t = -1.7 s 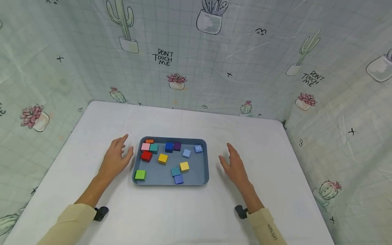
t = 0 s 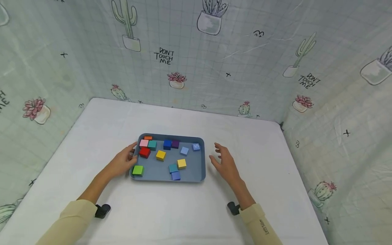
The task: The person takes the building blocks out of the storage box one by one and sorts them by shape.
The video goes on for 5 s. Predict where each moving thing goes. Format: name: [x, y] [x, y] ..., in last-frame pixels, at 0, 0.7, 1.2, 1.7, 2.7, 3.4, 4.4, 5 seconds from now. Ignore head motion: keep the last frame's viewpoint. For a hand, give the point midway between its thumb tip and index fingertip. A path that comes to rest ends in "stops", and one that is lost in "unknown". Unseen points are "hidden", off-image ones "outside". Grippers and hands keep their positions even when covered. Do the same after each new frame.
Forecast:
right hand: [211, 151] [208, 148] [204, 148] [202, 149] [196, 148] [190, 149] [181, 165] [186, 160]

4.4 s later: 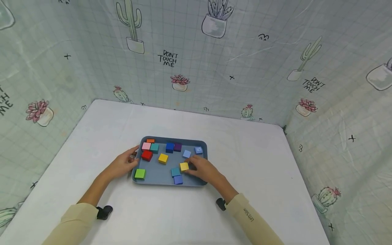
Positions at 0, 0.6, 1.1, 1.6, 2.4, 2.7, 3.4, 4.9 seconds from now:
pale yellow cube: [184, 167] [188, 162] [199, 151] [209, 149] [218, 149] stops
right hand: [183, 169] [188, 163] [200, 152] [209, 150] [217, 149] [217, 150] [219, 147] [205, 153]

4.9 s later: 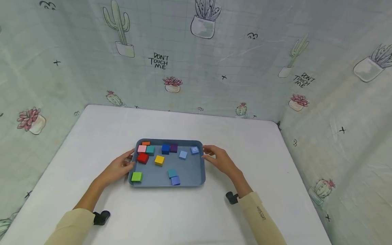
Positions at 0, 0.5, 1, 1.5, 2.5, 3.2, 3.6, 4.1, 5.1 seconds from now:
right hand: [201, 153] [192, 155] [184, 157] [175, 156] [165, 154] [158, 157] [157, 159] [158, 160] [161, 162]

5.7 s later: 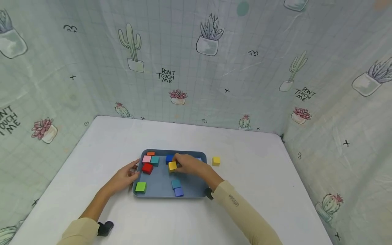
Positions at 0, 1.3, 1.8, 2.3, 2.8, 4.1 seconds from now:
golden yellow cube: [173, 166] [189, 161] [191, 160] [194, 158] [198, 159] [223, 157]
right hand: [172, 168] [189, 163] [191, 161] [194, 160] [198, 161] [222, 159]

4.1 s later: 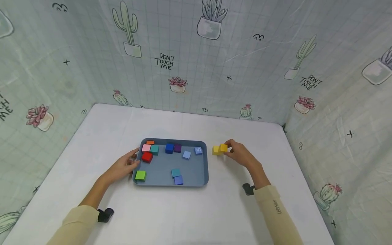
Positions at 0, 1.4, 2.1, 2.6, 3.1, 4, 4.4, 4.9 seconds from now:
right hand: [223, 150] [225, 153] [226, 149] [220, 148] [209, 149] [191, 151] [184, 149] [177, 148]

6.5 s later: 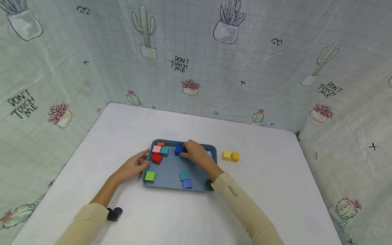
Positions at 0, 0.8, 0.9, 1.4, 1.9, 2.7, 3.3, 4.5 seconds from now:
dark blue cube: [179, 150] [179, 150] [179, 150] [187, 147] [200, 145] [210, 148] [220, 147] [236, 149]
right hand: [180, 152] [180, 150] [181, 150] [188, 148] [202, 147] [211, 149] [221, 149] [238, 151]

